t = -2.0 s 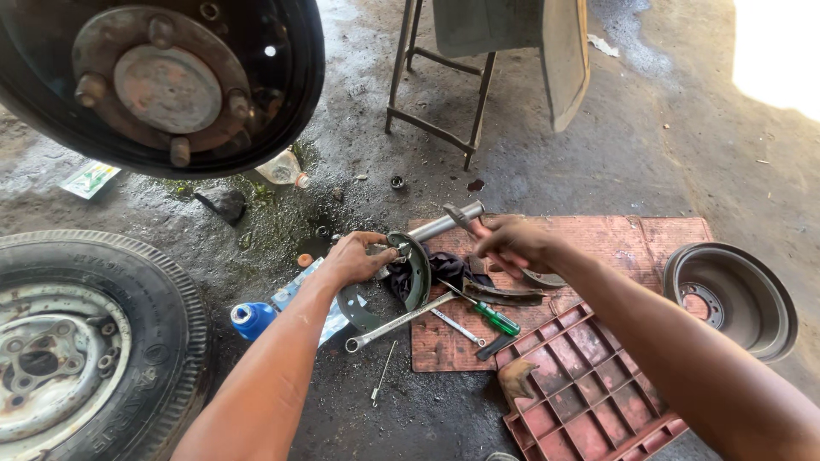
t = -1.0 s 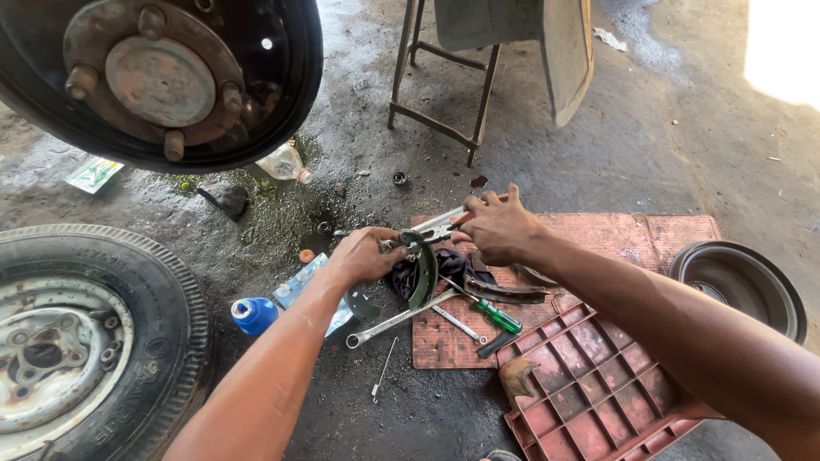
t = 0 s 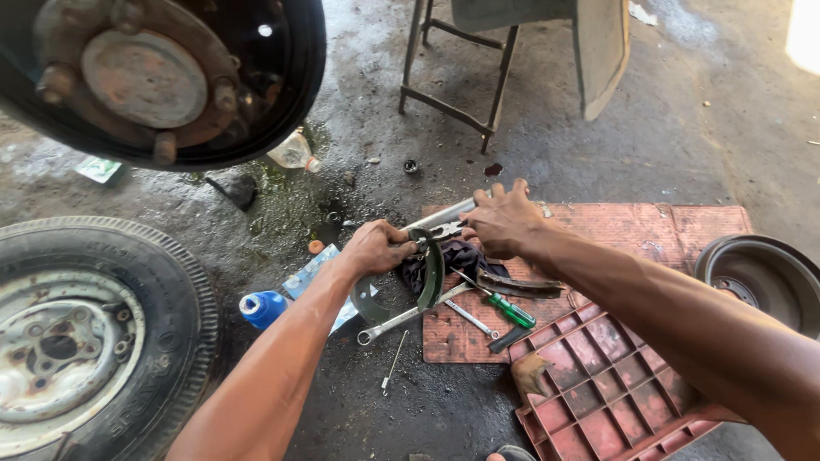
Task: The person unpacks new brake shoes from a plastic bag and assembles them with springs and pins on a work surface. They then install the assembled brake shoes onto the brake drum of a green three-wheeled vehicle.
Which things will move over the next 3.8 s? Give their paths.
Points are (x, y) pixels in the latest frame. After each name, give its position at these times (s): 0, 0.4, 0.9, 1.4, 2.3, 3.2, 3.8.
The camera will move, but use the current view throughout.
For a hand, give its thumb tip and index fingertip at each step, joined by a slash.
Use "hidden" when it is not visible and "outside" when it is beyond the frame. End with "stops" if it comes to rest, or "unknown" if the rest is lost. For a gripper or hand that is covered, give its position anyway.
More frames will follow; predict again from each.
red-handled pliers: (461, 227) (458, 226) (488, 218) (493, 256) (513, 257) (491, 217) (501, 214)
green-handled screwdriver: (501, 303) (501, 303) (501, 303) (501, 303) (523, 295) (384, 227) (392, 231)
green and grey brake shoe assembly: (401, 277) (403, 276) (416, 276) (418, 280) (420, 283) (416, 294) (416, 294)
left hand: (414, 249)/(409, 251) (410, 247)/(404, 249) (411, 249)/(411, 244) (404, 252)/(386, 261) (407, 247)/(394, 237) (404, 229)/(396, 221) (414, 235)/(402, 229)
right hand: (463, 234)/(467, 219) (461, 232)/(473, 227) (497, 232)/(496, 229) (498, 283)/(503, 271) (518, 290)/(532, 299) (476, 248)/(490, 250) (488, 256)/(513, 254)

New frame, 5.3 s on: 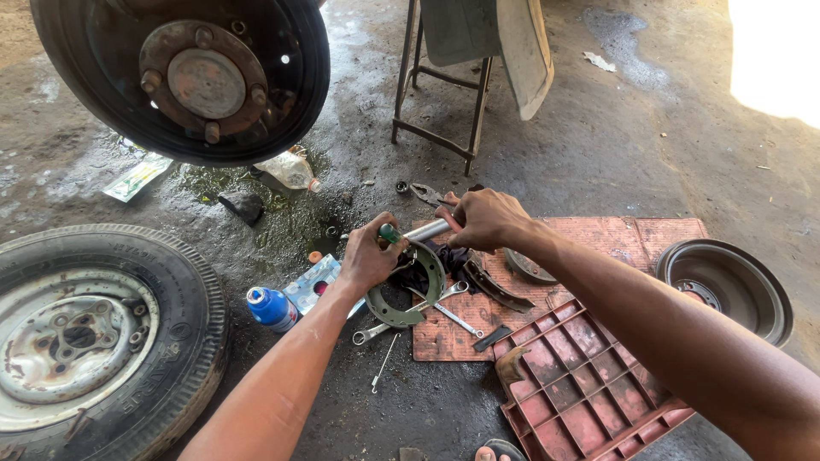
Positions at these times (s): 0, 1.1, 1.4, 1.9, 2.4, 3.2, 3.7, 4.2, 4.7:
red-handled pliers: (441, 204) (407, 236) (432, 188) (491, 241) (475, 222) (471, 220) (432, 227) (474, 209) (471, 214)
green-handled screwdriver: (391, 237) (390, 236) (390, 235) (405, 226) (395, 228) (398, 231) (402, 236) (390, 227) (392, 230)
left hand: (406, 241)/(398, 235) (404, 239)/(400, 237) (404, 238)/(400, 229) (421, 233)/(409, 233) (406, 231)/(398, 229) (412, 236)/(401, 233) (403, 243)/(405, 237) (404, 231)/(395, 228) (407, 236)/(397, 234)
right hand: (453, 244)/(464, 239) (425, 247)/(417, 239) (444, 219)/(467, 226) (496, 252)/(512, 265) (481, 243)/(504, 254) (472, 236)/(500, 251) (448, 245)/(443, 241) (479, 234)/(497, 242) (477, 234)/(501, 244)

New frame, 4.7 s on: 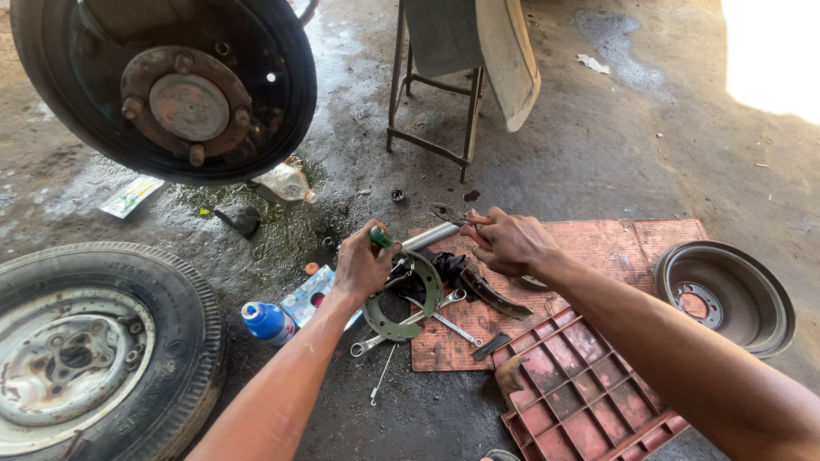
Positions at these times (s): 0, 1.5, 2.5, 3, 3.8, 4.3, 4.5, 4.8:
red-handled pliers: (461, 222) (410, 230) (438, 217) stops
right hand: (467, 241)/(492, 251) (425, 254)/(435, 246) (448, 238)/(469, 244) (445, 239)/(478, 251) (445, 240)/(470, 250) stops

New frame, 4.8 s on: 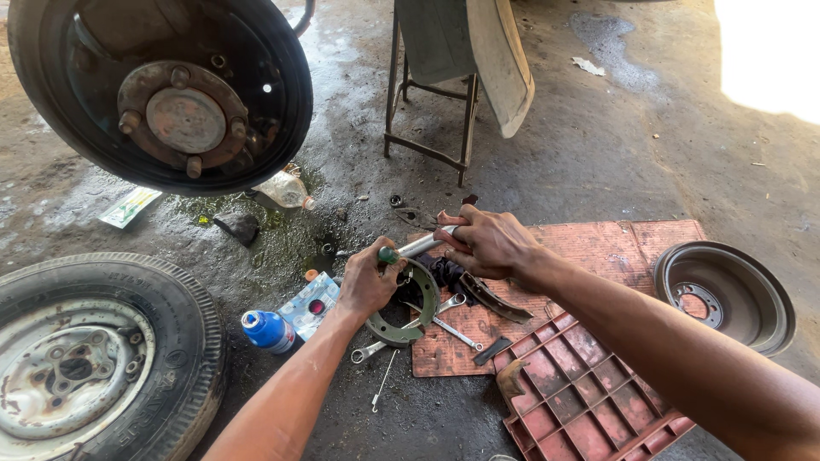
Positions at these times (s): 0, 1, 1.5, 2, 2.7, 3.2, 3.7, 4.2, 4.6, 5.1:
red-handled pliers: (432, 222) (495, 263) (504, 280) stops
green-handled screwdriver: (388, 257) (398, 239) (449, 236) (480, 257) stops
green and grey brake shoe assembly: (400, 300) (400, 300) (400, 300) (398, 294) (395, 295) (396, 283) (391, 277) (388, 283) stops
thin metal spring: (383, 380) (383, 380) (383, 380) (383, 380) (383, 380) (383, 380) (383, 380) (380, 383) (385, 363) (408, 302)
left hand: (405, 260)/(395, 257) (417, 246)/(407, 248) (408, 252)/(403, 262) (381, 303)/(355, 277) (380, 298)/(368, 293) (374, 270)/(381, 275) (367, 262)/(374, 266) (371, 261)/(371, 270) (370, 264)/(370, 271) (367, 266)/(368, 273)
right hand: (440, 246)/(464, 252) (497, 272)/(504, 267) (462, 248)/(461, 246) (412, 280)/(413, 266) (416, 274)/(418, 254) (417, 261)/(415, 245) (403, 326)/(396, 322) (386, 359)/(397, 359) (409, 336)/(407, 341) (435, 294)/(431, 303)

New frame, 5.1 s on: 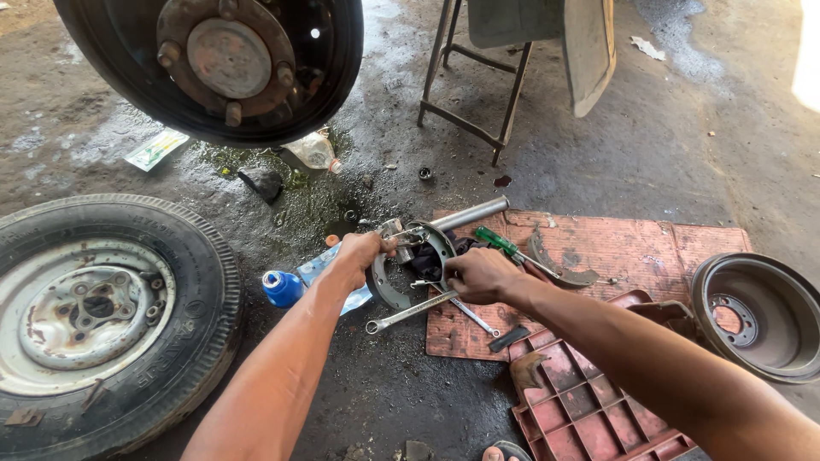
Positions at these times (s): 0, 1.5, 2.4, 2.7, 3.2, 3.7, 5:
right hand: (459, 279)/(454, 287) (437, 292)/(441, 301) (447, 269)/(442, 277) (444, 273)/(456, 278) (463, 296)/(446, 274) (447, 284)/(443, 277) (443, 250)/(439, 231)

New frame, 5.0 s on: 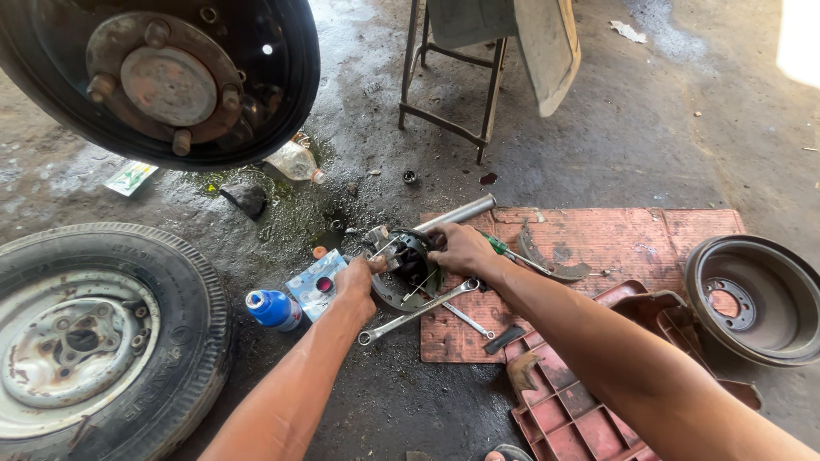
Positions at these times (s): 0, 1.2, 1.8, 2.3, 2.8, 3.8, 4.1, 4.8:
green and grey brake shoe assembly: (406, 269) (417, 256) (425, 255) (425, 253) (426, 247) (424, 244) (424, 244) (418, 238)
thin metal spring: (418, 287) (432, 270) (437, 271) (440, 266) (440, 261) (438, 258) stops
left hand: (379, 260)/(382, 261) (386, 239)/(390, 239) (390, 238)/(396, 236) (388, 236)/(393, 235) (389, 231)/(394, 231) (391, 224)/(397, 226) (393, 226)/(399, 226) (392, 221)/(393, 224)
right hand: (432, 255)/(427, 235) (434, 230)/(438, 221) (441, 222)/(440, 218) (440, 223)/(440, 219) (435, 213)/(436, 213) (432, 207)/(432, 203) (432, 204)/(432, 201) (431, 195)/(429, 195)

